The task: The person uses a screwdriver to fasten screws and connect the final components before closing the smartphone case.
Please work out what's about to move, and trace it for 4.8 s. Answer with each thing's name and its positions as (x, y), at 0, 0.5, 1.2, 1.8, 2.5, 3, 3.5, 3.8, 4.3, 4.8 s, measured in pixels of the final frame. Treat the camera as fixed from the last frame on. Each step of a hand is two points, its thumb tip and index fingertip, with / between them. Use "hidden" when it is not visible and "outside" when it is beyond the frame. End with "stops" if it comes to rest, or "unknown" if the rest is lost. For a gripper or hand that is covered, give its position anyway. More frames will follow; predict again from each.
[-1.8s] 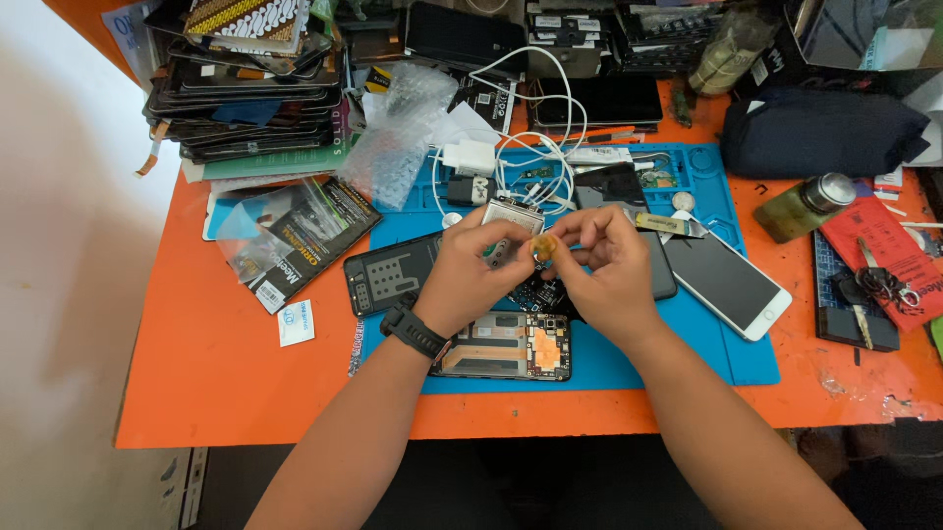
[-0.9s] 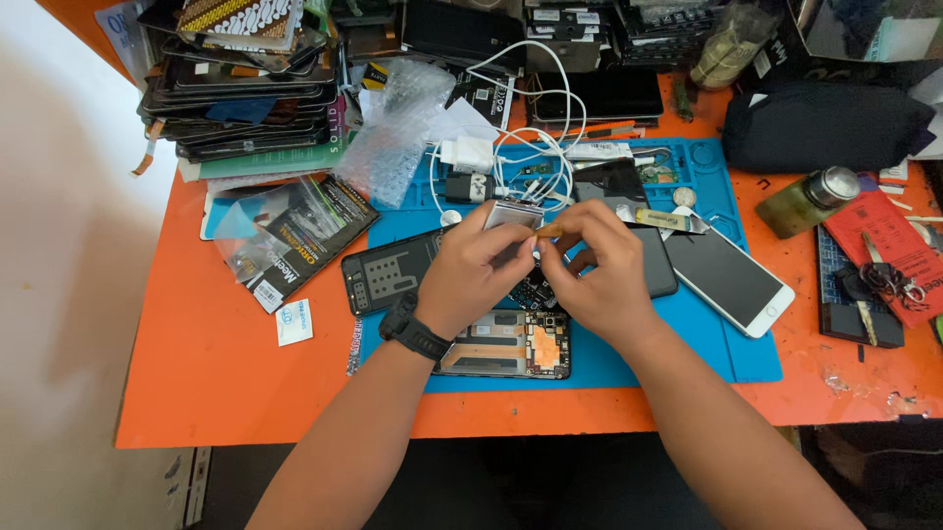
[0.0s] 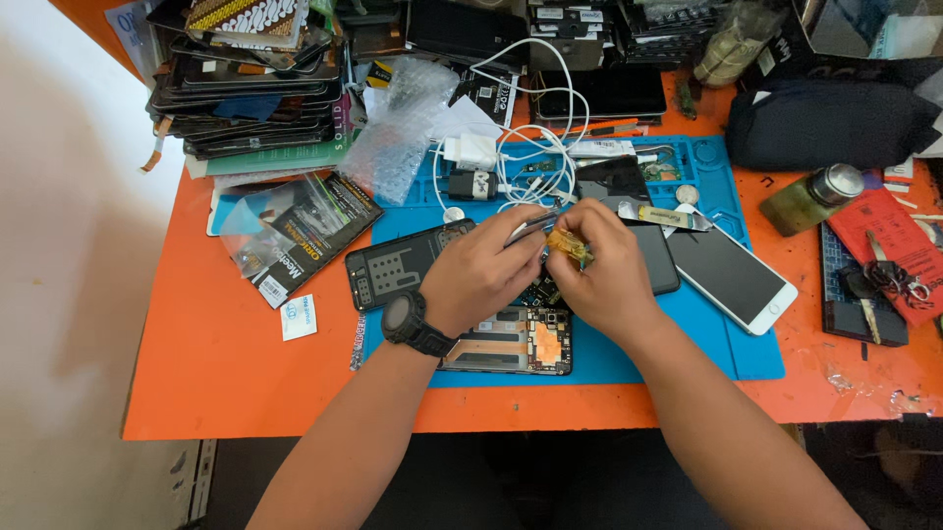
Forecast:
silver phone battery: (528, 230) (511, 234) (495, 229) (503, 244) (507, 247) (510, 244) (507, 247) (514, 252) (523, 276) (522, 275)
strip of yellow tape: (569, 246) (566, 252) (538, 213) (546, 245) (549, 235) (545, 231) (549, 231) (590, 212) (549, 245) (548, 243)
left hand: (539, 250)/(547, 233) (554, 262)/(535, 237) (520, 215)/(523, 210) (530, 231)/(542, 222) (541, 248)/(542, 239) (531, 239)/(540, 237) (535, 246)/(543, 228) (530, 262)/(519, 205) (542, 284)/(533, 246) (538, 279)/(530, 242)
right hand: (562, 240)/(557, 240) (564, 244)/(566, 243) (581, 232)/(586, 226) (548, 250)/(553, 241) (570, 226)/(564, 227) (570, 233)/(564, 214) (567, 232)/(580, 194) (598, 213)/(621, 174) (552, 245)/(557, 230) (551, 243)/(552, 230)

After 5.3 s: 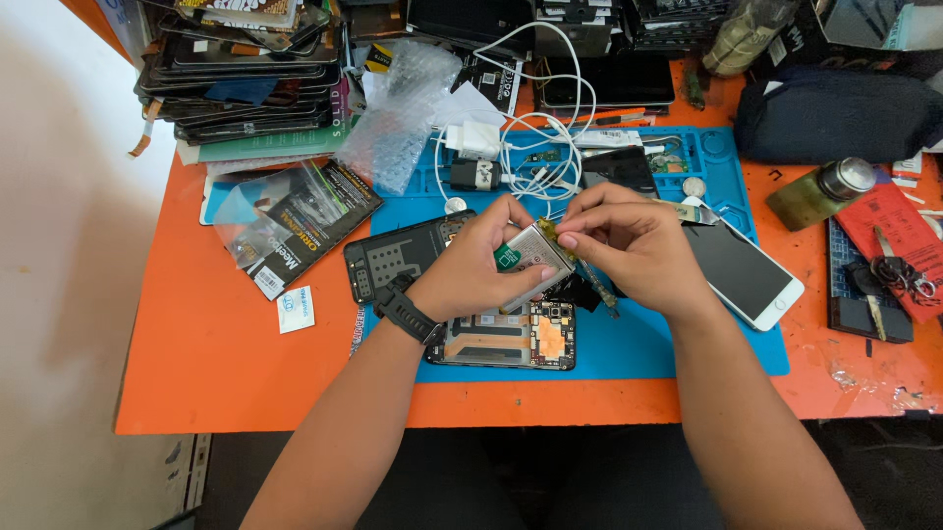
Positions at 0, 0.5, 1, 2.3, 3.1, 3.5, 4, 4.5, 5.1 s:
strip of yellow tape: (556, 240) (553, 244) (555, 245) (542, 233) (533, 227) (538, 233) (540, 236) (546, 233) (553, 229)
left hand: (548, 274)/(539, 234) (544, 275)/(536, 234) (543, 283)/(539, 235) (528, 229)/(523, 216) (513, 220)/(510, 210) (528, 234)/(525, 222) (525, 222)/(523, 221) (531, 230)/(527, 228) (555, 269)/(545, 236)
right hand: (557, 239)/(557, 229) (562, 243)/(556, 232) (565, 247)/(556, 236) (554, 239)/(560, 235) (581, 228)/(574, 212) (554, 242)/(551, 241) (552, 235)/(551, 242) (548, 234)/(546, 242) (553, 235)/(553, 248)

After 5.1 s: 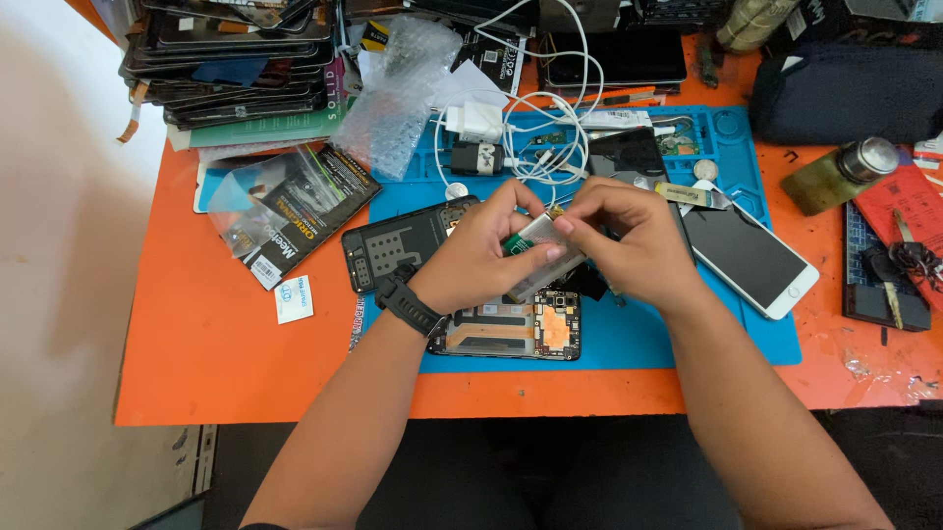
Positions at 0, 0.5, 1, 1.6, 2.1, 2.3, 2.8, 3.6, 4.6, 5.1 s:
silver phone battery: (541, 256) (540, 255) (542, 252) (540, 239) (548, 244) (551, 223) (561, 225) (570, 221) (569, 228) (571, 229)
strip of yellow tape: (558, 213) (569, 230) (556, 212) (549, 207) (548, 208) (558, 184) (566, 198) (570, 204) (569, 213) (573, 213)
left hand: (560, 256)/(550, 221) (560, 257)/(553, 225) (558, 251)/(549, 220) (552, 229)/(539, 204) (542, 219)/(546, 210) (521, 188)/(531, 185) (548, 208)/(549, 200) (549, 218)/(559, 208) (547, 229)/(558, 223) (556, 227)/(561, 221)
right hand: (558, 220)/(558, 234) (566, 210)/(566, 212) (563, 209)/(563, 215) (563, 210)/(555, 201) (561, 213)/(561, 205) (566, 205)/(566, 183) (585, 201)/(580, 201) (577, 210)/(571, 208) (574, 218)/(568, 214) (579, 214)/(575, 215)

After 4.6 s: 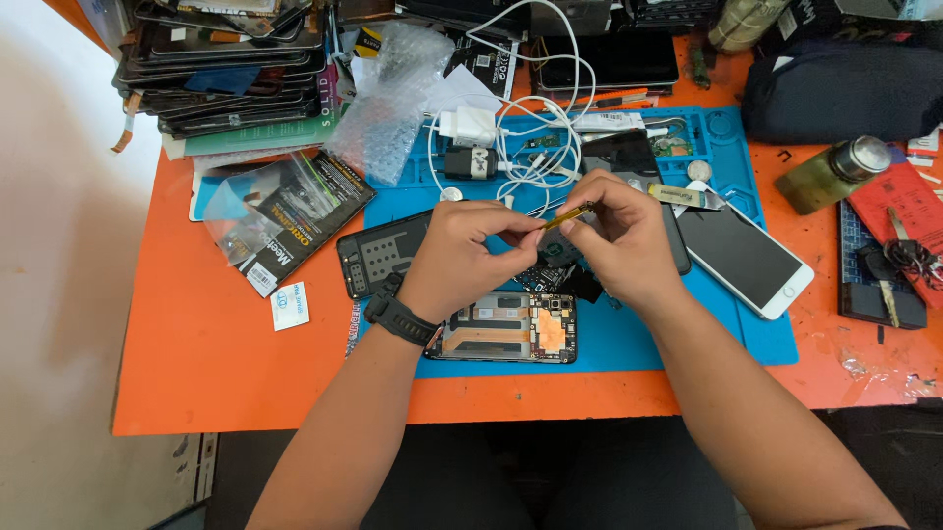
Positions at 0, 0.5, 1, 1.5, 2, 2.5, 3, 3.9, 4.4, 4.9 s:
silver phone battery: (561, 233) (564, 233) (558, 232) (577, 222) (572, 225) (558, 228) (545, 236) (554, 239) (547, 220) (548, 226)
strip of yellow tape: (561, 218) (565, 217) (546, 204) (546, 209) (537, 211) (549, 191) (545, 202) (557, 204) (545, 187) (544, 195)
left hand: (539, 234)/(550, 228) (549, 232)/(553, 226) (517, 215)/(533, 212) (525, 225)/(543, 215) (532, 218)/(546, 205) (547, 209)/(550, 188) (540, 209)/(544, 198) (546, 212)/(550, 199) (529, 196)/(533, 184) (520, 199)/(536, 192)
right hand: (567, 222)/(561, 218) (571, 218)/(568, 220) (557, 215)/(553, 188) (552, 211)/(565, 199) (545, 215)/(555, 206) (573, 201)/(595, 193) (580, 202)/(569, 194) (574, 197)/(573, 208) (558, 212)/(562, 201) (554, 218)/(554, 206)

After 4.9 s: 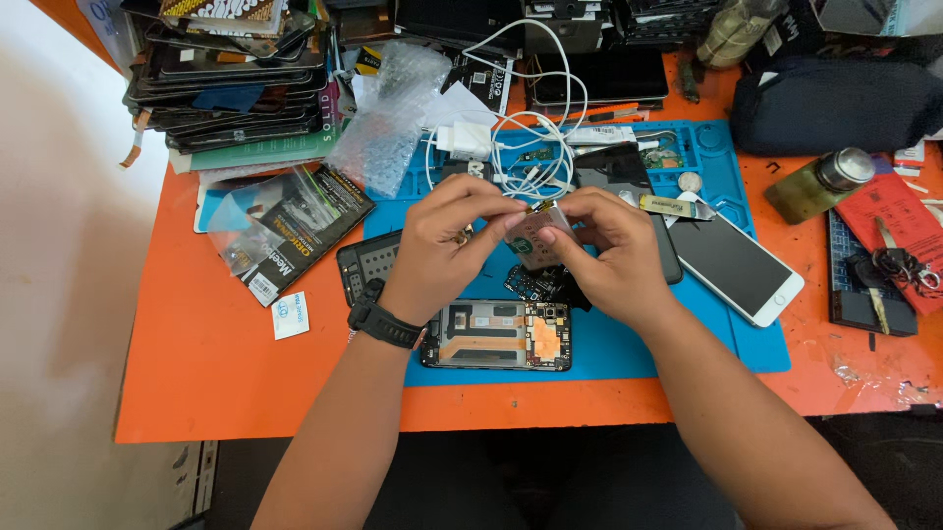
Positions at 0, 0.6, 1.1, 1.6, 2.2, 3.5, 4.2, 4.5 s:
silver phone battery: (541, 236) (535, 248) (538, 250) (545, 249) (551, 249) (642, 187) (509, 251) (505, 250)
strip of yellow tape: (536, 206) (530, 215) (534, 216) (533, 218) (536, 217) (646, 136) (495, 206) (492, 207)
open phone chassis with exposed board: (495, 334) (495, 334) (495, 334) (495, 334) (495, 334) (511, 238) (506, 228) (502, 228)
left hand: (513, 210)/(527, 203) (513, 217)/(532, 212) (512, 219)/(534, 213) (510, 225)/(533, 216) (513, 225)/(533, 216) (486, 220)/(504, 205) (484, 246)/(484, 189) (494, 248)/(486, 191)
right hand: (547, 228)/(547, 217) (544, 235)/(554, 200) (551, 235)/(551, 219) (549, 233)/(549, 223) (551, 234)/(565, 226) (657, 172)/(690, 147) (534, 244)/(539, 208) (523, 245)/(525, 211)

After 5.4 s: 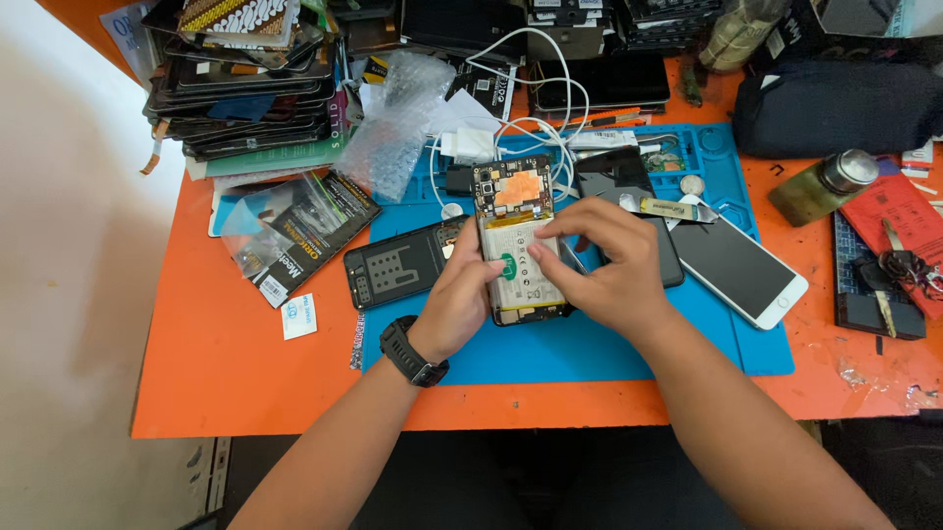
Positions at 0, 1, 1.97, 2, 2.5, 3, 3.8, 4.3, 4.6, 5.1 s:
silver phone battery: (520, 264) (515, 264) (509, 253) (509, 253) (526, 269) (527, 272) (510, 282) stops
strip of yellow tape: (511, 221) (509, 221) (504, 214) (504, 214) (522, 230) (526, 236) (496, 247) stops
open phone chassis with exposed board: (520, 240) (513, 243) (508, 232) (508, 233) (528, 247) (530, 250) (506, 261) stops
left hand: (502, 255)/(504, 197) (510, 261)/(504, 203) (505, 247)/(496, 193) (507, 248)/(498, 193) (525, 264)/(521, 208) (527, 267)/(527, 214) (513, 245)/(487, 198) stops
right hand: (536, 242)/(537, 234) (552, 262)/(561, 209) (533, 265)/(540, 208) (536, 265)/(543, 209) (563, 225)/(568, 206) (569, 225)/(574, 231) (535, 239)/(544, 219) (536, 233)/(535, 222) (537, 233)/(538, 233) (537, 239)/(539, 233)

